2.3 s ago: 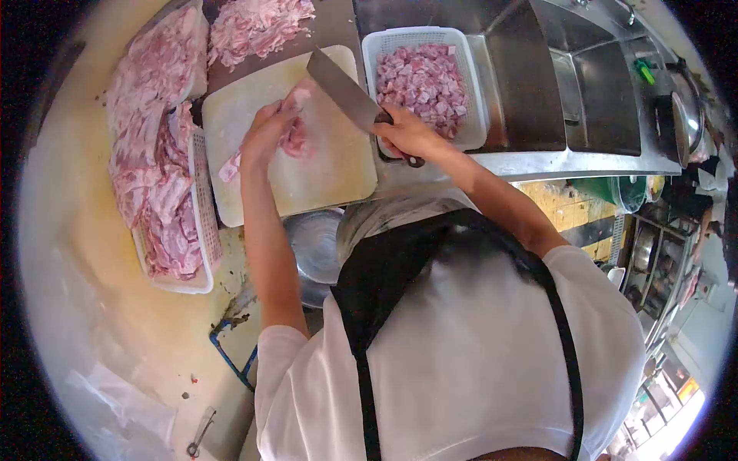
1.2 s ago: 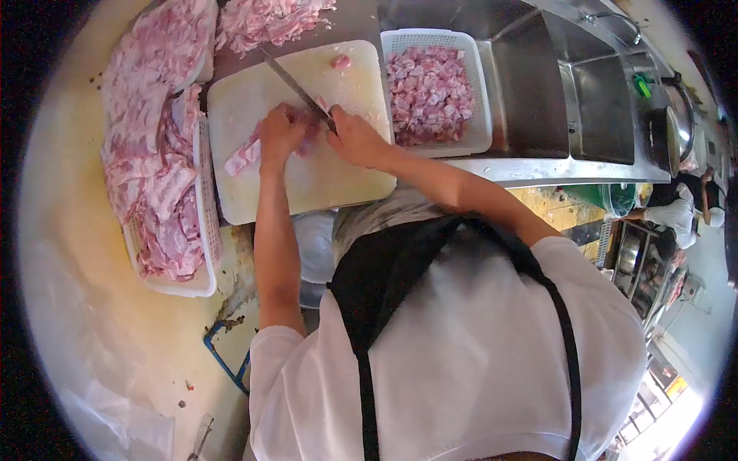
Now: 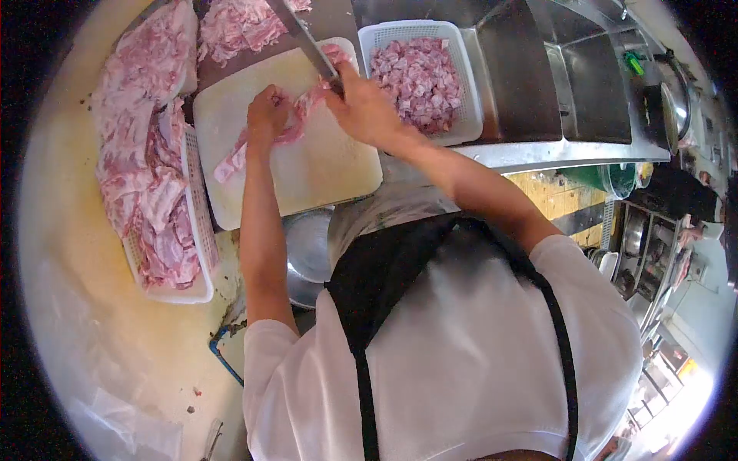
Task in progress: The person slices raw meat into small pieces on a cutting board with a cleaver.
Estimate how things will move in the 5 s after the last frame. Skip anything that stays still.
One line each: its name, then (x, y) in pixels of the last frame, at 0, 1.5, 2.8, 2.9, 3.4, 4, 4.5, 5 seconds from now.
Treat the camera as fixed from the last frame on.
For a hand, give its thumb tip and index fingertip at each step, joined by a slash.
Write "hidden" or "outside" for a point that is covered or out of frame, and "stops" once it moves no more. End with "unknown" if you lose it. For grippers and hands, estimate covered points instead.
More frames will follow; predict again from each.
cleaver: (306, 40) (351, 55) (275, 84) (278, 121) (324, 69) (296, 70) (346, 63) (357, 96)
reddish meat strip: (289, 131) (289, 131) (292, 132) (289, 138) (307, 116) (303, 125) (307, 139) hidden
meat strip with white fat end: (232, 163) (232, 163) (232, 163) (232, 163) (232, 163) (232, 163) (232, 163) (246, 147)
left hand: (290, 102)/(287, 97) (309, 85)/(306, 84) (288, 145)/(280, 144) (288, 146)/(281, 147) (306, 124)/(296, 125) (294, 135)/(290, 132) (306, 138)/(304, 134) (244, 143)/(230, 136)
right hand: (328, 100)/(340, 84) (374, 97)/(381, 78) (315, 139)/(317, 118) (317, 150)/(318, 132) (351, 110)/(359, 94) (329, 116)/(335, 96) (372, 104)/(380, 85) (390, 132)/(396, 115)

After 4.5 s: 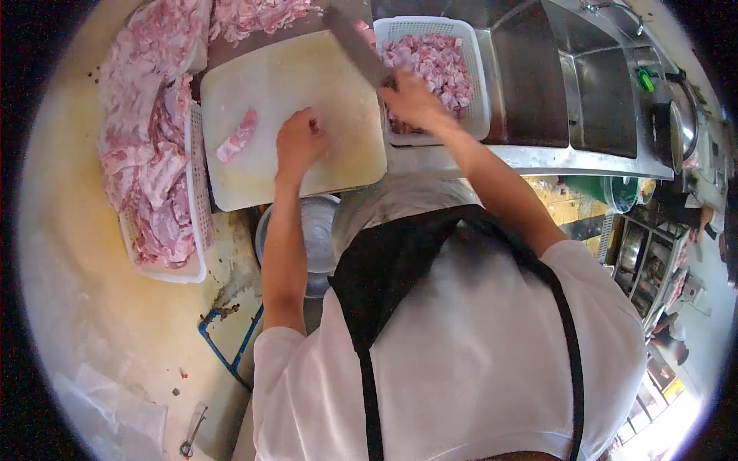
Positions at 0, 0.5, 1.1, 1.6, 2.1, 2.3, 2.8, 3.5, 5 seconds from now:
cleaver: (360, 51) (368, 84) (355, 65) (329, 77) (308, 94) (307, 68) (308, 129) (396, 57) (455, 88)
meat strip with white fat end: (236, 136) (248, 129) (319, 107) (310, 116) (301, 132) (301, 134) (283, 153) (314, 143) hidden
left hand: (313, 122)/(311, 118) (250, 123)/(236, 115) (300, 121)/(294, 130) (300, 124)/(290, 129) (292, 139)/(288, 142) (274, 147)/(273, 147) (286, 150)/(280, 153) (313, 142)/(315, 133) (353, 117)/(352, 112)
right hand: (382, 94)/(392, 76) (398, 123)/(406, 107) (377, 111)/(385, 95) (353, 118)/(360, 101) (337, 131)/(341, 110) (332, 122)/(340, 101) (350, 161)/(357, 152) (411, 107)/(421, 94) (449, 137)/(455, 133)

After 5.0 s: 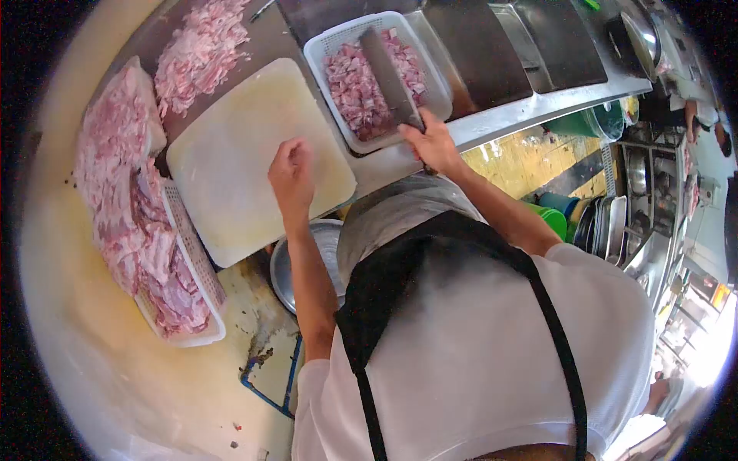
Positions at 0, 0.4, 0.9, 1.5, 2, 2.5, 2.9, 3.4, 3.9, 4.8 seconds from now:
cleaver: (390, 81) (490, 72) (479, 69) (472, 67) (328, 129) (255, 150) (328, 91) (280, 136) (273, 131) (276, 130)
short meat chunk: hidden hidden hidden (372, 39) (271, 150) (269, 150) hidden hidden hidden hidden
left hand: (302, 146)/(301, 141) (415, 80)/(412, 73) (419, 71)/(419, 62) (365, 35)/(361, 33) (259, 168)/(256, 168) (268, 161)/(262, 158) (265, 174)/(260, 179) (135, 183)/(125, 186) (162, 302)/(153, 307) (145, 275)/(139, 271)
right hand: (400, 130)/(407, 124) (485, 106)/(488, 112) (486, 104)/(486, 108) (481, 103)/(483, 108) (379, 155)/(373, 141) (301, 169)/(292, 151) (356, 125)/(363, 108) (325, 164)/(326, 147) (319, 162)/(319, 142) (321, 165)/(322, 141)

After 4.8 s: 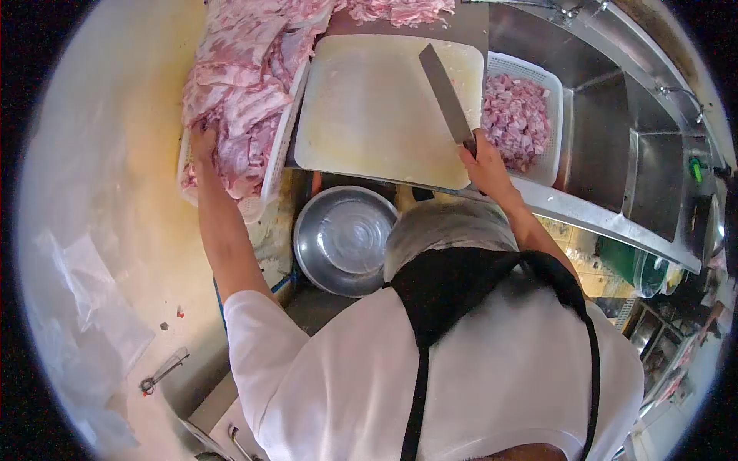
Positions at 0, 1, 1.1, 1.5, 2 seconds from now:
cleaver: (446, 96) (453, 85) (450, 56) (442, 79) (442, 102)
marbled meat strip: hidden (425, 117) (425, 118) (416, 123) (411, 130)
left hand: (212, 120)/(208, 114) (409, 131)/(402, 122) (409, 130)/(403, 124) (406, 128)/(401, 123) (415, 131)/(409, 121)
right hand: (461, 149)/(472, 132) (470, 135)/(477, 123) (465, 121)/(473, 109) (455, 125)/(462, 107) (463, 145)/(470, 132)

